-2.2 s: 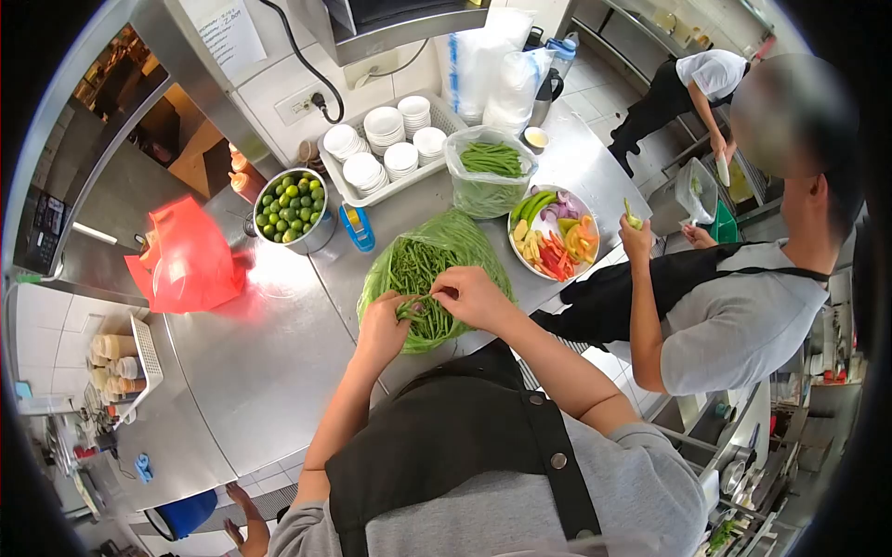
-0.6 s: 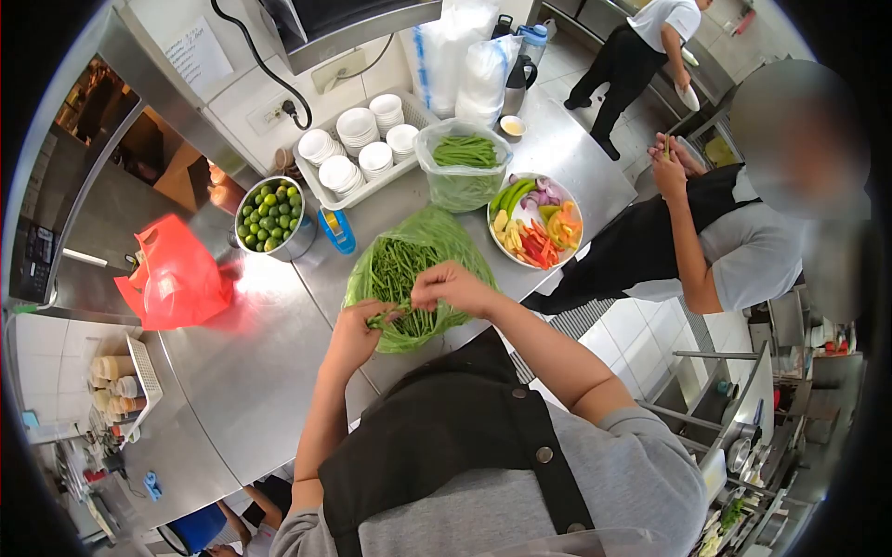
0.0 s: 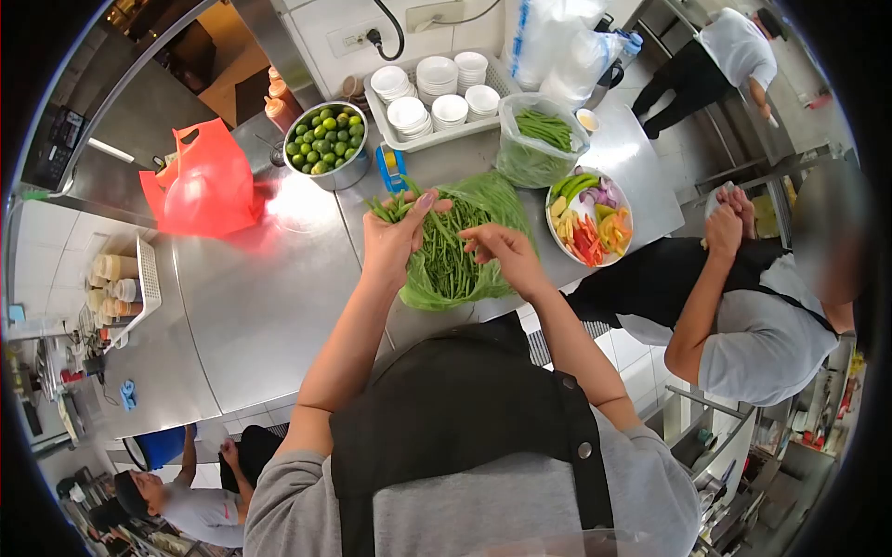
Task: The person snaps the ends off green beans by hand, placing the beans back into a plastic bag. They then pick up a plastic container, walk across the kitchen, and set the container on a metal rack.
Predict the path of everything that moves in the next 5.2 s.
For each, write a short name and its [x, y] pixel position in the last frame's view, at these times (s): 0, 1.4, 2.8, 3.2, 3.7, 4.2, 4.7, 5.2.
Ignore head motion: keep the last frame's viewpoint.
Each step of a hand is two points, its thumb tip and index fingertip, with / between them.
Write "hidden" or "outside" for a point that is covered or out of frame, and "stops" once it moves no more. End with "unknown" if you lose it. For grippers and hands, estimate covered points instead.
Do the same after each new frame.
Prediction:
bunch of green beans: [399, 210] [420, 299] [449, 262] [406, 246] [383, 243] [374, 265] [450, 247] [375, 242]
left hand: [427, 194]/[432, 195] [427, 265]/[436, 270] [463, 278]/[452, 268] [431, 236]/[423, 234] [405, 224]/[404, 224] [388, 238]/[387, 253] [451, 247]/[459, 236] [393, 213]/[396, 210]
right hand: [475, 242]/[463, 234] [488, 241]/[475, 227] [478, 239]/[483, 242] [442, 271]/[443, 266] [430, 295]/[432, 289] [462, 236]/[474, 237] [473, 238]/[475, 236] [464, 248]/[465, 253]

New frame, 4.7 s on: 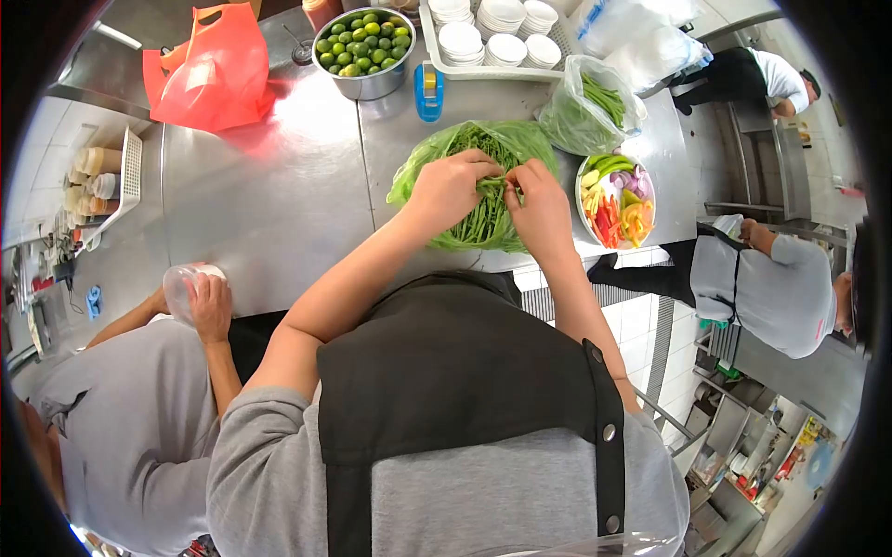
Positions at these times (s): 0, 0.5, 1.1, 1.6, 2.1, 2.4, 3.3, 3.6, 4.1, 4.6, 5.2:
bunch of green beans: [481, 187] [401, 161] [412, 167] [426, 193] [389, 159] [442, 167] [409, 160] [419, 170] [442, 213] [485, 210] [565, 197]
left hand: [482, 187]/[494, 178] [431, 133]/[434, 132] [445, 146]/[447, 143] [427, 154]/[437, 159] [404, 131]/[402, 154] [484, 182]/[481, 171] [431, 144]/[437, 139] [441, 159]/[440, 159] [461, 180]/[460, 181] [483, 219]/[449, 145] [469, 56]/[472, 46]
right hand: [511, 184]/[515, 182] [494, 192]/[492, 197] [473, 195]/[479, 203] [484, 230]/[478, 230] [492, 202]/[492, 196] [509, 163]/[510, 162] [476, 205]/[479, 206] [464, 210]/[470, 209] [441, 244]/[445, 242] [467, 192]/[453, 185] [580, 164]/[568, 173]

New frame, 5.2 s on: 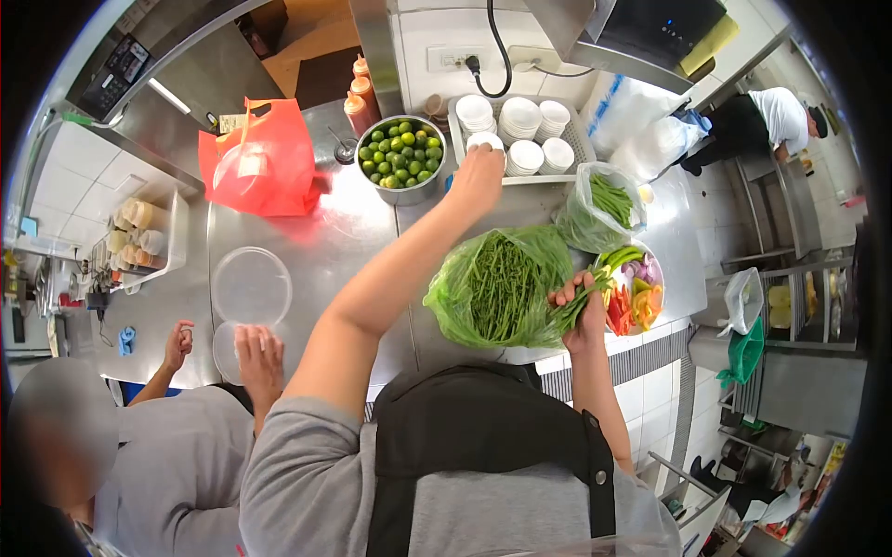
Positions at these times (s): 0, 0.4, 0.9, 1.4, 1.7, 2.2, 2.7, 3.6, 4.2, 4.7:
bunch of green beans: [576, 302] [539, 325] [516, 330] [514, 341] [516, 344] [515, 344] [511, 343] [544, 293] [598, 193] [607, 193]
small white dish: [484, 143] [488, 151] [346, 236] [338, 227] [338, 225] [341, 222] [414, 209] [485, 149] stops
left hand: [494, 172]/[496, 162] [485, 163]/[486, 162] [353, 251]/[354, 246] [347, 243]/[349, 240] [347, 245]/[350, 241] [349, 238]/[352, 234] [416, 223]/[412, 223] [499, 282]/[506, 279] [497, 302]/[501, 297] [463, 293]/[467, 284]
right hand: [589, 272]/[578, 281] [553, 291]/[540, 302] [518, 297]/[510, 311] [518, 308]/[511, 324] [519, 312]/[511, 327] [521, 313]/[512, 327] [518, 314]/[511, 329] [565, 268]/[542, 275] [613, 198]/[607, 182] [605, 199]/[607, 178]

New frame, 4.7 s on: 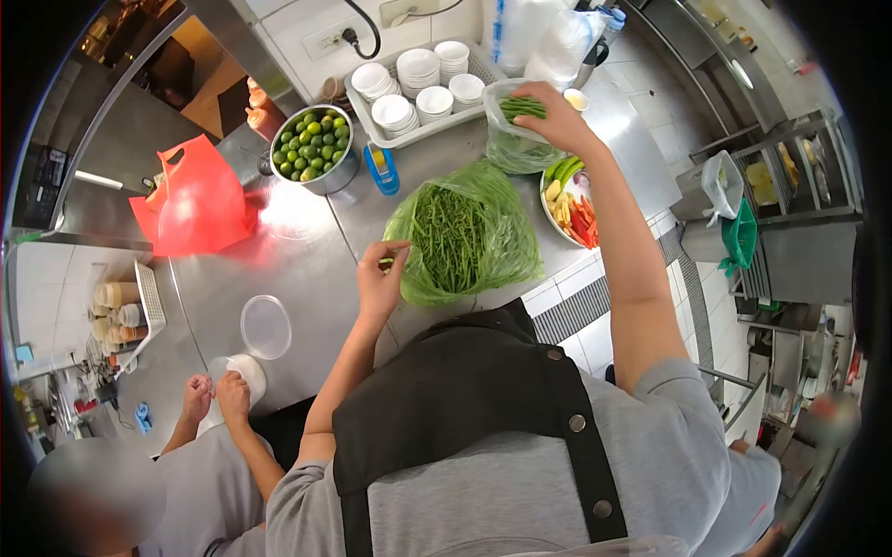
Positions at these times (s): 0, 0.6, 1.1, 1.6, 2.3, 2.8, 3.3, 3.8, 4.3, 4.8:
small bunch of green beans: hidden hidden hidden hidden [441, 241] [440, 243] [451, 251] [448, 251] [438, 246] [378, 226]
left hand: [406, 253]/[407, 243] [406, 247]/[391, 223] [393, 248]/[384, 215] [385, 257]/[384, 225] [440, 245]/[441, 233] [439, 250]/[441, 243] [455, 261]/[450, 264] [443, 251]/[449, 256] [443, 246]/[448, 252] [372, 211]/[385, 207]
right hand: [518, 112]/[514, 92] [423, 233]/[422, 221] [426, 229]/[420, 220] [466, 222]/[456, 217] [443, 261]/[443, 260] [456, 234]/[453, 228] [464, 234]/[463, 232] [464, 242]/[458, 238] [443, 234]/[444, 228] [460, 240]/[472, 245]

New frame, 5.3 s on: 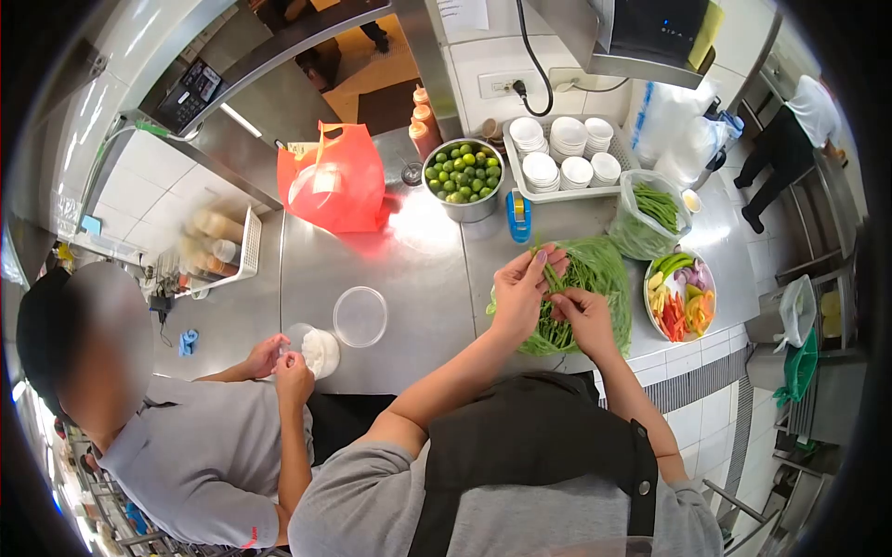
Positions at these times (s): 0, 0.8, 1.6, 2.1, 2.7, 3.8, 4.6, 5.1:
small bunch of green beans: [549, 278] [556, 289] [529, 288] [540, 292] [532, 292] [505, 297] [515, 294] [536, 294]
left hand: [541, 252]/[553, 250] [548, 264]/[558, 264] [523, 271]/[535, 268] [532, 267]/[542, 263] [523, 271]/[533, 266] [503, 282]/[505, 282] [525, 285]/[530, 282] [556, 295]/[564, 291]
right hand: [555, 299]/[550, 301] [567, 310]/[566, 309] [564, 324]/[559, 318] [550, 321]/[546, 324] [548, 326]/[545, 323] [578, 266]/[579, 244] [583, 266]/[584, 261] [592, 277]/[588, 272]

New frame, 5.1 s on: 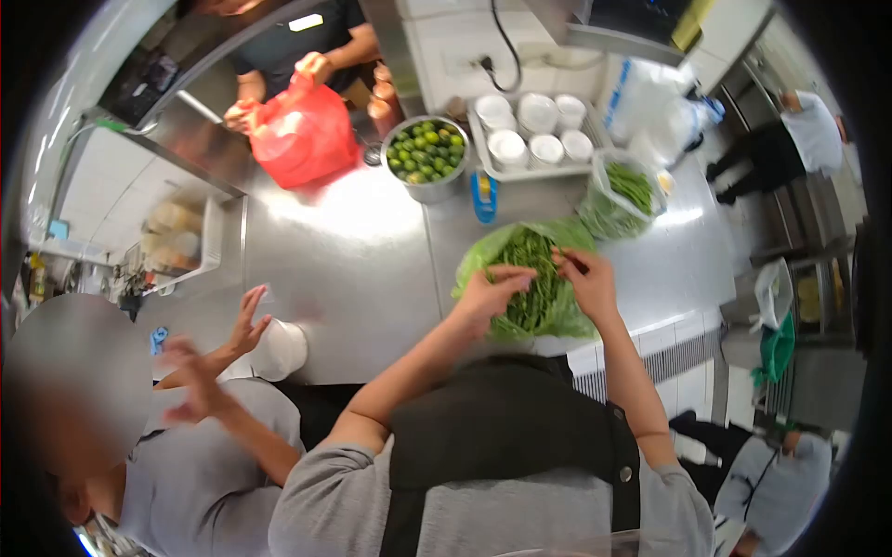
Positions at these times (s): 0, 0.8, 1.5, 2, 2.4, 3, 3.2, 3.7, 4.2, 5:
small bunch of green beans: [502, 278] [518, 273] [476, 261] [479, 272] [461, 269] [462, 267] [464, 255] [480, 242] [467, 274] [508, 286]
left hand: [523, 279]/[532, 275] [536, 274]/[537, 269] [465, 230]/[477, 227] [468, 243]/[476, 240] [455, 245]/[467, 239] [459, 242]/[477, 236] [461, 231]/[478, 225] [475, 220]/[492, 216] [458, 244]/[462, 265] [539, 296]/[539, 293]
right hand: [561, 260]/[557, 255] [550, 271]/[549, 264] [523, 295]/[528, 292] [488, 331]/[495, 328] [523, 301]/[538, 302] [541, 246]/[542, 242] [543, 224]/[544, 227] [503, 274]/[507, 277] [529, 305]/[544, 304] [533, 271]/[524, 269]

